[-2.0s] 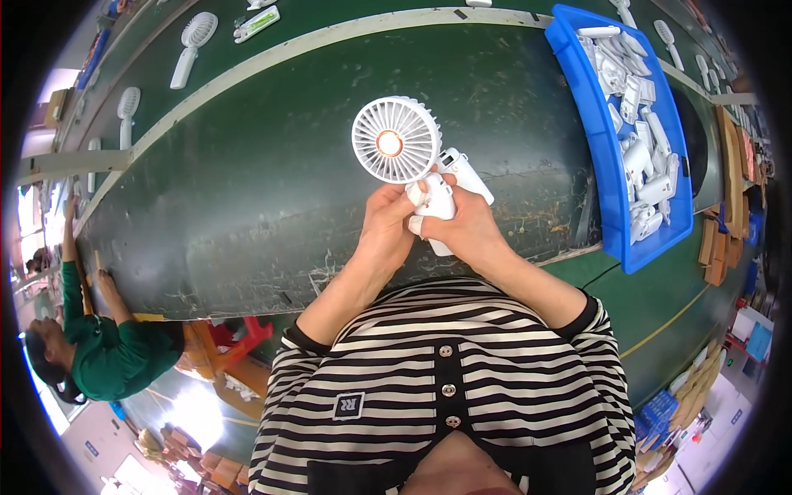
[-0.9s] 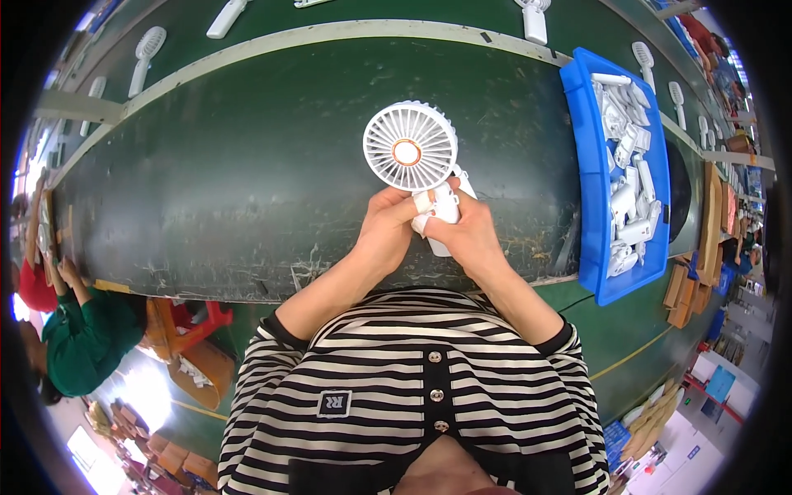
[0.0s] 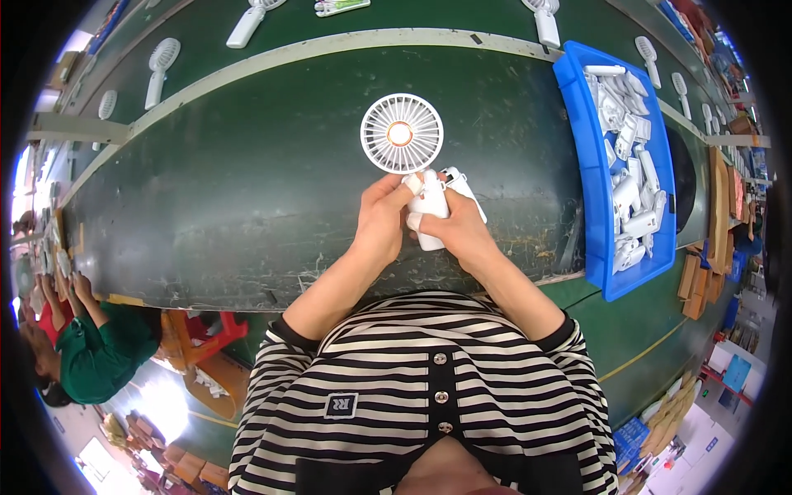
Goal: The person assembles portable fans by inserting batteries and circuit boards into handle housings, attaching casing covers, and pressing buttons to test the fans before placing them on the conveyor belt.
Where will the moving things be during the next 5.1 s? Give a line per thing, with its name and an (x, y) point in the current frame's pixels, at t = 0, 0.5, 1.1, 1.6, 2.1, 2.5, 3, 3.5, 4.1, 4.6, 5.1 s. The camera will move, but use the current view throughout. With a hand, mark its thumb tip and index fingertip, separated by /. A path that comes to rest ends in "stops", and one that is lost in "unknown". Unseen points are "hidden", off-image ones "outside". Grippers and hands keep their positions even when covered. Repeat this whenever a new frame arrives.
white handheld fan: (413, 167) (412, 150) outside (573, 13) stops
white handle casing cover: (465, 192) (465, 192) (465, 192) (461, 142) (454, 113) stops
left hand: (417, 179)/(429, 173) (427, 177)/(430, 161) (436, 223)/(442, 188) (440, 152)/(452, 127) (174, 439)/(218, 486) (211, 458)/(196, 490) outside (337, 271)/(330, 253) (339, 271)/(331, 254) (341, 276)/(338, 259) (389, 10)/(378, 2)
right hand: (414, 216)/(415, 201) (417, 205)/(414, 190) (476, 26)/(499, 11) (486, 144)/(502, 122) (496, 143)/(512, 122) (496, 145)/(512, 125) (494, 142)/(512, 124) (486, 135)/(502, 122) (488, 135)/(504, 123) (491, 144)/(504, 130) (483, 154)/(501, 132)

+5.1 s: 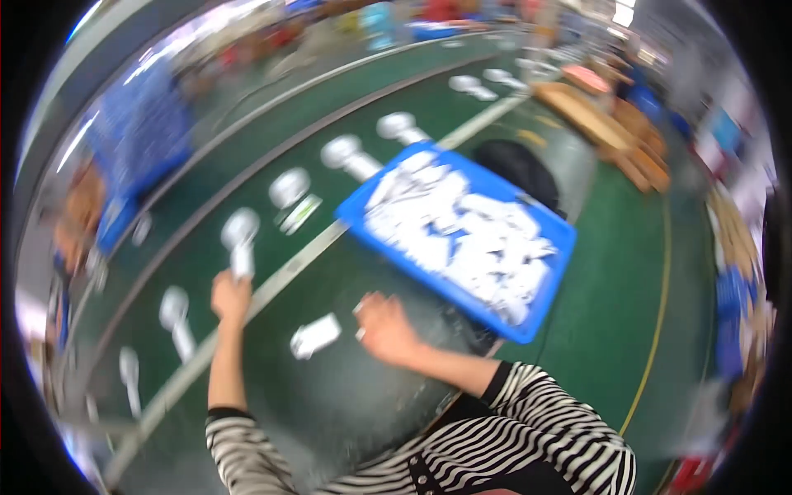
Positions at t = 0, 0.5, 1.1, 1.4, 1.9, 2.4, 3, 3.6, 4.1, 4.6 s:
white handheld fan: (293, 199) (312, 178) (316, 200) (303, 230) (263, 349) (304, 407) (309, 400) (296, 400) (286, 405) (298, 426)
left hand: (245, 280)/(237, 277) (327, 208)/(321, 192) (294, 191)/(304, 194) (267, 213)/(281, 214) (240, 325)/(260, 318) (342, 455)/(350, 440) (313, 442)/(294, 429) (312, 428)/(296, 426) (292, 429)/(286, 417) (293, 423)/(298, 411)
right hand: (367, 334)/(365, 310) (363, 337)/(364, 310) (367, 339)/(367, 310) (363, 338)/(365, 308) (347, 396)/(332, 375) (307, 370)/(304, 341) (316, 390)/(305, 371) (288, 382)/(290, 343) (293, 394)/(292, 346) (290, 399)/(274, 380)

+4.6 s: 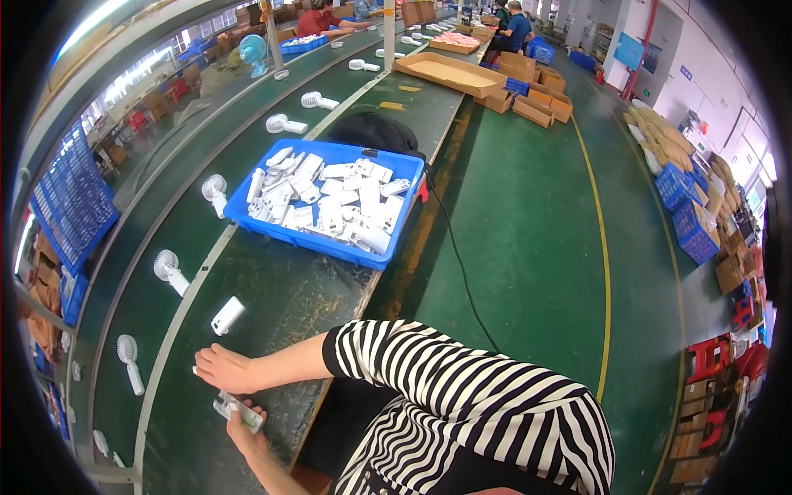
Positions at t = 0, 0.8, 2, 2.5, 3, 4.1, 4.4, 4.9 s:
white handheld fan: (229, 400) (237, 395) (242, 363) (241, 365) (247, 369) stops
left hand: (235, 408)/(237, 399) (250, 419)/(246, 405) (262, 383)/(255, 367) (246, 370)/(254, 368) (252, 373)/(263, 368) (245, 378)/(251, 367) (245, 377)/(254, 368) (238, 377)/(245, 362)
right hand: (218, 378)/(201, 363) (229, 382)/(216, 361) (244, 344)/(230, 329) (242, 347)/(228, 334) (255, 368)/(242, 364) (268, 375)/(261, 374) (263, 368)/(255, 369) (255, 359)/(249, 360)

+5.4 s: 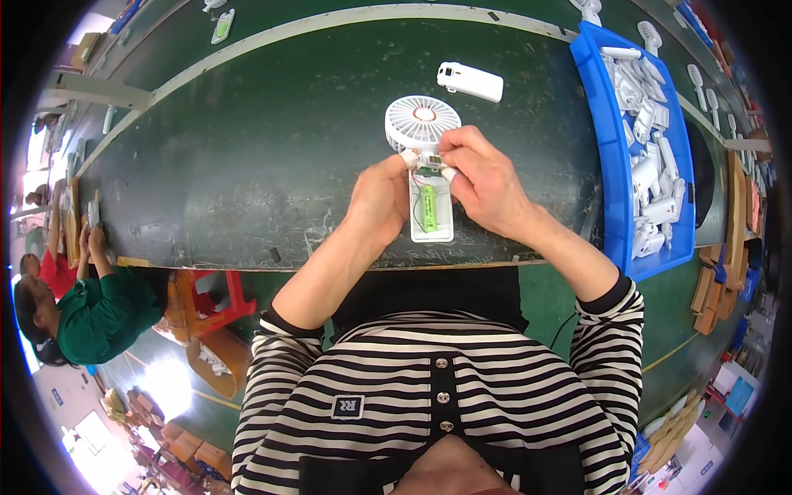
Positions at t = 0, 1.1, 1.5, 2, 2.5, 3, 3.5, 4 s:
white handheld fan: (426, 161) (428, 167) (427, 169) (431, 168) (432, 166) (426, 170) (427, 168) (405, 166)
left hand: (409, 153)/(432, 149) (428, 184)/(437, 182) (426, 182)/(436, 185) (422, 177)/(437, 179) (417, 186)/(436, 181) (418, 191)/(431, 188) (427, 176)/(435, 181) (409, 178)/(420, 178)
right hand: (457, 173)/(452, 166) (451, 194)/(447, 184) (452, 196)/(450, 188) (454, 193)/(450, 184) (457, 186)/(450, 181) (452, 191)/(447, 187) (446, 197)/(443, 187) (488, 170)/(485, 150)

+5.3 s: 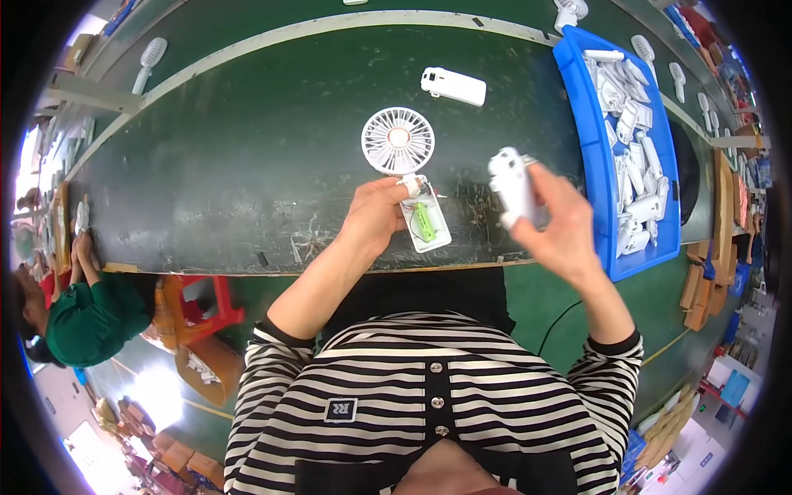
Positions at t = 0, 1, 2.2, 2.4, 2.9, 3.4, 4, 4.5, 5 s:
white handheld fan: (408, 173) (389, 166) (397, 166) (391, 153) (398, 155) (399, 149) (391, 102) outside outside
white fan with open handle and green battery: (257, 9) (257, 9) (257, 9) (257, 9) (257, 9) (257, 9) (257, 9) (257, 9) outside
white handle casing cover: (515, 188) (412, 203) (416, 209) (417, 200) (426, 205) (427, 196) (423, 145) outside outside
left hand: (413, 183)/(423, 183) (399, 163)/(423, 172) (415, 173)/(426, 175) (408, 170)/(423, 165) (409, 175)/(421, 162) (426, 186)/(429, 156) (397, 129)/(409, 119) (396, 120)/(401, 119) (394, 123)/(398, 122)
right hand: (520, 217)/(533, 163) (428, 226)/(440, 186) (426, 242)/(440, 192) (426, 218)/(439, 196) (415, 216)/(418, 204) (416, 207)/(417, 188) (420, 163)/(412, 144) (397, 0)/outside (490, 4)/(507, 3)

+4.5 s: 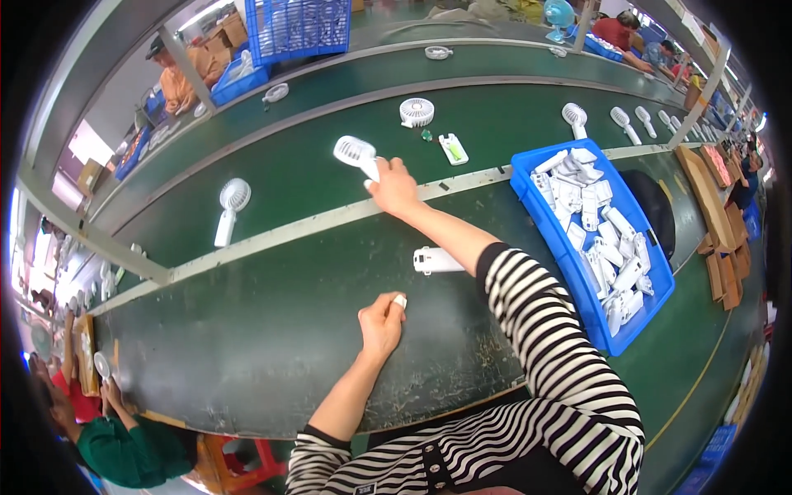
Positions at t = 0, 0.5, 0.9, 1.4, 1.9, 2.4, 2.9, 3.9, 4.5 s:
white fan with open handle and green battery: (433, 129) (431, 126) (413, 181) (350, 335) (340, 359) (393, 353) (427, 361) (404, 350) (422, 371)
left hand: (399, 299)/(402, 297) (398, 303)/(401, 301) (392, 294)/(397, 291) (383, 342)/(397, 333) (379, 367)/(392, 360) (387, 361)/(410, 360) (430, 376)/(424, 357) (402, 344)/(415, 345) (420, 360)/(433, 363)
right hand: (372, 185)/(381, 160) (445, 155)/(458, 146) (410, 202)/(407, 195) (408, 347)/(411, 335) (331, 320)/(332, 269) (423, 297)/(393, 299) (454, 327)/(437, 319) (445, 341)/(439, 318) (430, 364)/(422, 359)

